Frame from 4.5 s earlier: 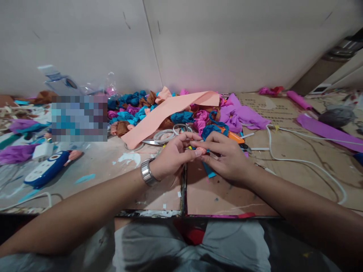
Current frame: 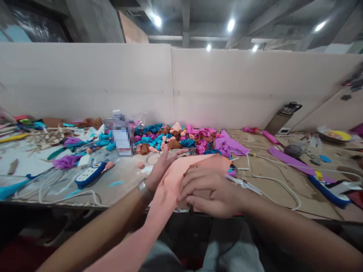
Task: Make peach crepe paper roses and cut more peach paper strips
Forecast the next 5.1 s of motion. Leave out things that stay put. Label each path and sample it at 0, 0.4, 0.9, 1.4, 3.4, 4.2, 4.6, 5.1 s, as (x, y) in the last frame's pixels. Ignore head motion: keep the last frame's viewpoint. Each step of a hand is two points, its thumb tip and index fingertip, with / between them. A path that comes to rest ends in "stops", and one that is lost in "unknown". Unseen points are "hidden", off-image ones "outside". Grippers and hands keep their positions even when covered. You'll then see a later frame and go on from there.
long peach crepe paper sheet: hidden (174, 144) (168, 158) (171, 164) (212, 162) (206, 165) (204, 169) (204, 171)
red and yellow scissors: (183, 165) (183, 165) (183, 165) (186, 157) (190, 157) hidden hidden hidden
right hand: (188, 198)/(180, 202) (193, 170)/(190, 175) (192, 174)/(186, 172) (197, 166)/(192, 161) (218, 143)/(216, 149) (199, 161)/(202, 164) (198, 162)/(199, 164) (197, 163)/(199, 164)

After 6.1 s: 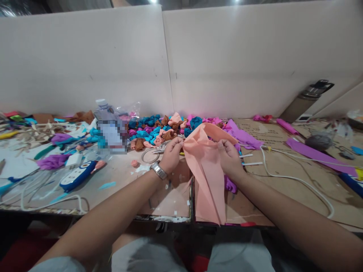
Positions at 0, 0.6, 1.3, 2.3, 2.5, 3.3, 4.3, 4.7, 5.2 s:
long peach crepe paper sheet: (206, 165) (201, 168) (203, 166) (203, 167) (202, 167) (206, 166) (204, 160) (200, 164) (194, 131)
right hand: (218, 141)/(218, 148) (220, 142)/(220, 144) (212, 159)/(205, 142) (216, 161)/(211, 134) (216, 160)/(213, 134) unknown

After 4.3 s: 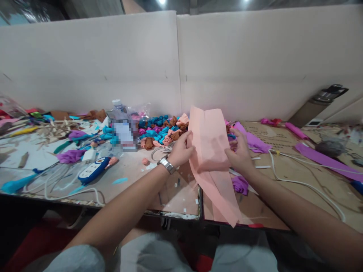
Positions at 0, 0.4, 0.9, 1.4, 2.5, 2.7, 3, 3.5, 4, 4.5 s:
long peach crepe paper sheet: (212, 160) (208, 164) (202, 132) (199, 130) (207, 162) (208, 164) (211, 168) (214, 180) stops
dark blue paper strip: hidden hidden hidden hidden (163, 115) (172, 124) (169, 126) stops
left hand: (195, 147)/(193, 131) (190, 153)/(191, 142) (192, 171)/(192, 170) (193, 168)/(196, 165) (191, 160)/(193, 147) (191, 159)/(194, 146) (194, 163)/(198, 147) (193, 163)/(193, 159) (190, 164)/(193, 157) (191, 167)/(190, 166)
right hand: (228, 147)/(229, 127) (179, 106)/(172, 104) (137, 114)/(137, 111) (130, 113)/(133, 112) (199, 112)/(195, 111) (209, 116)/(204, 114) (212, 127)/(206, 125) (178, 148)/(174, 149) (169, 144)/(166, 145) (179, 151)/(180, 145)

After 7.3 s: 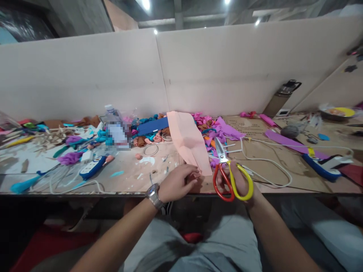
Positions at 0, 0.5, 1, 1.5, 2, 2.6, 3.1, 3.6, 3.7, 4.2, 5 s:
long peach crepe paper sheet: (189, 142) (188, 143) (189, 144) (189, 145) (189, 150) stops
red and yellow scissors: (229, 174) (223, 209) (216, 223) (219, 237) (218, 230) (216, 225) stops
left hand: (196, 181)/(201, 172) (180, 175)/(191, 168) (183, 175)/(187, 175) (183, 177)/(188, 174) (183, 190)/(189, 186) (187, 196)/(190, 186) (196, 197)/(201, 195) stops
right hand: (230, 159)/(221, 180) (222, 202)/(213, 193) (219, 228)/(203, 211) (221, 224)/(198, 217) (215, 219)/(202, 208) (213, 217)/(203, 206) (214, 217)/(203, 208) (215, 219)/(203, 208) (215, 219)/(204, 209) (216, 220)/(203, 212) (215, 219)/(205, 212)

